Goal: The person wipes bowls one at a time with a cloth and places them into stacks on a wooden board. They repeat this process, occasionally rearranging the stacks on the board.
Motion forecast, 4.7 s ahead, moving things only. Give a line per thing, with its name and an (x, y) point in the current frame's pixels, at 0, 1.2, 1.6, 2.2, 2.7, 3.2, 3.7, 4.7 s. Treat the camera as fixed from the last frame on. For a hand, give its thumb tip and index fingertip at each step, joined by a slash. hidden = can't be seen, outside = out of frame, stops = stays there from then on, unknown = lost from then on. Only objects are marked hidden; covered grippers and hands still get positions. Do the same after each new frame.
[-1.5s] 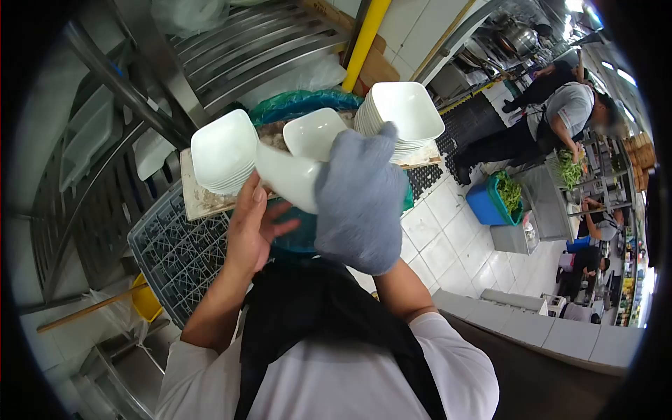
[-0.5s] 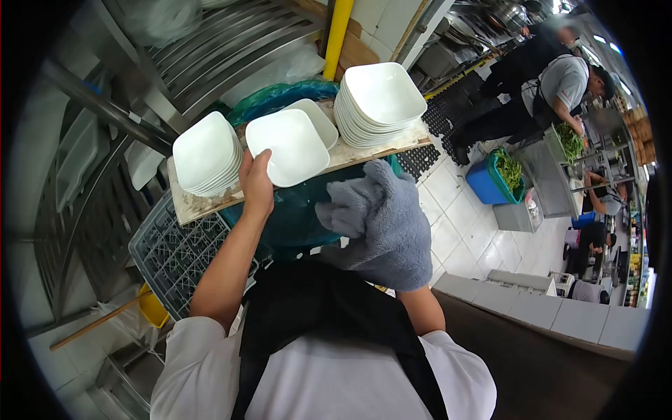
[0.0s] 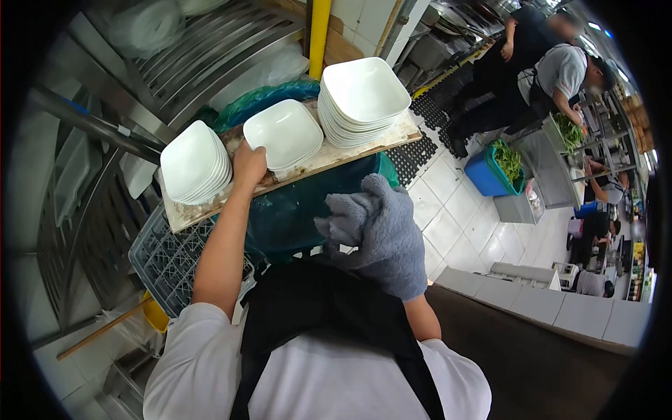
gray-blue cloth: (378, 233) (296, 237) (279, 220) (272, 208) (303, 196) (295, 230) (280, 231) (361, 236)
white square bowl: (284, 133) (259, 135) (259, 135) (259, 135) (259, 135) (259, 135) (259, 135) hidden
white square bowl: (191, 160) (187, 161) (196, 157) (208, 167) (235, 173) (249, 193) (253, 187) (277, 134)
left hand: (260, 145)/(257, 136) (197, 193)/(198, 179) (192, 189)/(205, 178) (199, 207)/(217, 188) (197, 203)/(212, 166) (226, 187)/(248, 174) (219, 175)/(248, 162) (254, 136)/(252, 131)
right hand: (350, 242)/(350, 197) (273, 251)/(270, 184) (263, 242)/(255, 180) (247, 210)/(237, 159) (259, 181)/(279, 115) (276, 236)/(274, 194) (252, 218)/(248, 199) (328, 251)/(341, 210)

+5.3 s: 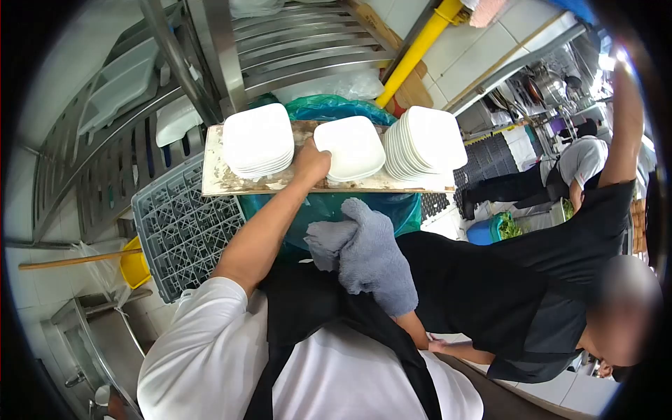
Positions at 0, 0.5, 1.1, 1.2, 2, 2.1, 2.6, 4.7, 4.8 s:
gray-blue cloth: (365, 252) (341, 251) (298, 238) (302, 236) (308, 190) (329, 168) (380, 212) (247, 213) (254, 217)
white square bowl: (257, 136) (257, 136) (256, 136) (257, 136) (277, 177) (281, 186) (306, 175) (244, 264) (218, 254)
left hand: (328, 149)/(317, 141) (254, 168)/(257, 150) (248, 166)/(251, 165) (254, 165)/(257, 162) (285, 201)/(289, 185) (289, 217)/(294, 204) (267, 172)/(276, 161) (214, 202)/(229, 179) (227, 231)/(204, 169)
right hand: (338, 255)/(352, 218) (313, 247)/(320, 206) (271, 244)/(280, 197) (281, 248)/(276, 193) (289, 181)/(309, 133) (285, 168)/(308, 117) (358, 186)/(370, 162) (237, 204)/(246, 197) (228, 214)/(234, 192)

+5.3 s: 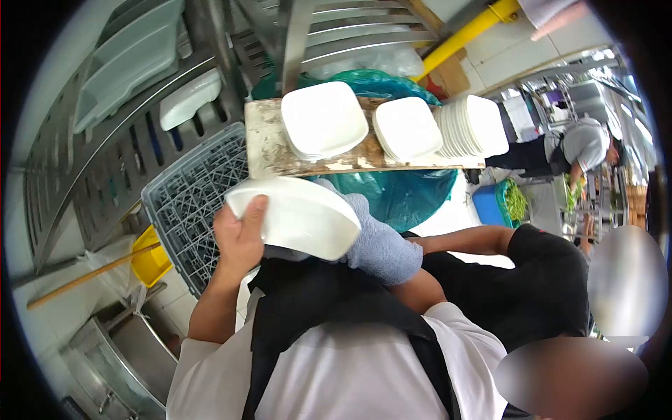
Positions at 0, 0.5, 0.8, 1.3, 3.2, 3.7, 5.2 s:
gray-blue cloth: (376, 239) (403, 208) (417, 214) (462, 229) (478, 212) (444, 232) (415, 205)
white square bowl: (296, 216) (337, 174) (337, 163) (409, 138) (408, 123) stops
left hand: (261, 196)/(264, 186) (316, 187)/(315, 167) (318, 174)/(319, 158) (401, 146)/(397, 134) (383, 184)/(373, 173) (323, 155)/(313, 125) (400, 236)/(391, 201)
right hand: (294, 238)/(288, 197) (382, 177)/(392, 157) (383, 184)/(404, 164) (440, 205)/(464, 188) (451, 215)/(451, 210) (409, 240)/(399, 223) (390, 212)/(398, 171)

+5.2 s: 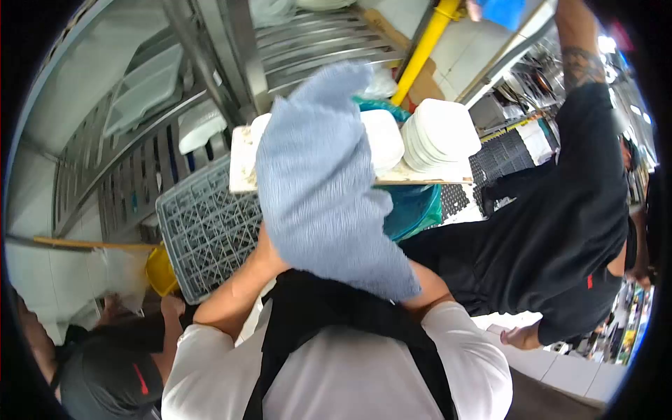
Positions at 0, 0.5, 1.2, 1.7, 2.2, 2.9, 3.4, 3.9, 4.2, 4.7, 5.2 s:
gray-blue cloth: (323, 184) (308, 213) (381, 199) (381, 192) (397, 185) (457, 205) (425, 208) (344, 190) (352, 161) (313, 157) (327, 191)
white square bowl: hidden (253, 173) (311, 173) (345, 169) (365, 142) (364, 137) (376, 136) stops
white square bowl: hidden (285, 133) (285, 133) (285, 133) (285, 133) (285, 133) (285, 133) (285, 137) (287, 123) (264, 139) (279, 163)
left hand: (324, 223)/(314, 189) (264, 210)/(274, 201) (288, 159)/(308, 155) (336, 153)/(344, 145) (343, 139)/(340, 132) (345, 136)/(333, 123) (288, 168)/(290, 158) (287, 169)/(294, 155) (289, 146)/(293, 139) (256, 172)/(270, 168) (267, 153)/(283, 146)
right hand: (299, 191)/(295, 149) (256, 216)/(258, 171) (361, 186)/(366, 171) (361, 177)/(357, 152) (377, 177)/(365, 151) (440, 207)/(444, 180) (397, 219)/(407, 185) (300, 198)/(317, 155) (321, 145)/(350, 114) (278, 131)/(296, 93) (306, 174)/(321, 133)

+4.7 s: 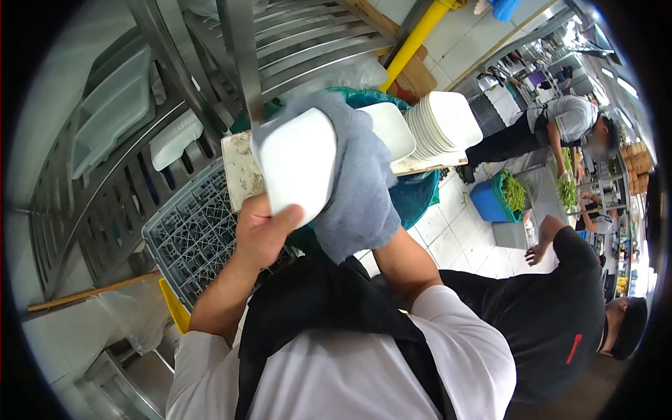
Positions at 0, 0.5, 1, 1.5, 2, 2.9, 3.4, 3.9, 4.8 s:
gray-blue cloth: (355, 178) (373, 213) (386, 199) (472, 204) (460, 200) (432, 150) (390, 147) (446, 221) (386, 162)
white square bowl: (298, 166) (316, 190) (359, 178) (375, 132) (378, 132) (393, 133) stops
white square bowl: (282, 143) (282, 143) (282, 143) (282, 143) (282, 143) (282, 143) (282, 143) (282, 143) (331, 200)
left hand: (293, 205)/(305, 195) (295, 177)/(301, 161) (355, 174)/(345, 150) (352, 127)/(340, 111) (355, 140)/(342, 134) (364, 161)/(348, 131) (377, 165)/(357, 126) (294, 181)/(292, 176) (372, 227)/(371, 207)
right hand: (307, 151)/(325, 105) (344, 196)/(359, 151) (371, 211)/(365, 178) (459, 211)/(458, 181) (443, 190)/(440, 176) (412, 145)/(414, 123) (379, 136)/(371, 114) (419, 215)/(423, 194) (357, 189)/(349, 168)

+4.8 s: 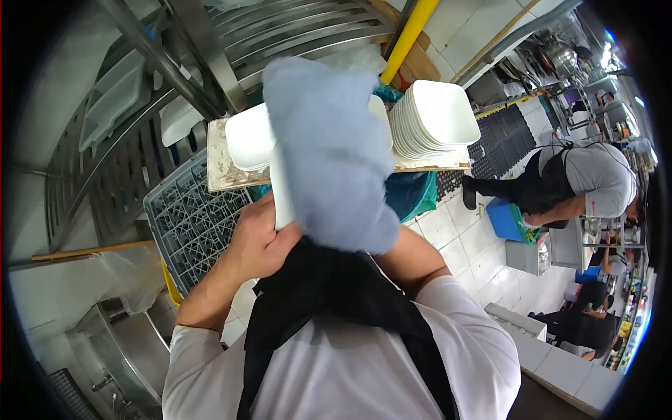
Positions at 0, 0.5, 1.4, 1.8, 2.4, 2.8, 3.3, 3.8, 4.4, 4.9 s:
gray-blue cloth: (331, 152) (378, 179) (394, 232) (433, 240) (425, 212) (387, 231) (380, 236) (326, 165) (333, 210) (333, 201)
white square bowl: (284, 189) (296, 167) (328, 144) (343, 120) (360, 121) stops
white square bowl: (253, 135) (253, 135) (253, 135) (253, 135) (253, 135) (253, 135) (259, 131) (259, 181) (273, 186) (298, 167)
left hand: (300, 221)/(301, 200) (265, 181)/(269, 164) (306, 133)/(306, 117) (320, 108)/(312, 93) (318, 111)/(305, 95) (259, 168)/(257, 166) (270, 164)/(271, 150) (282, 211)/(292, 209) (244, 178)/(267, 161) (275, 165)/(288, 147)
right hand: (294, 179)/(285, 156) (354, 158)/(351, 134) (368, 234)/(366, 210) (406, 253)/(406, 220) (403, 234)/(383, 186) (372, 237)/(359, 206) (353, 255)/(354, 211) (298, 146)/(301, 146) (317, 195)/(311, 173) (303, 190)/(300, 167)

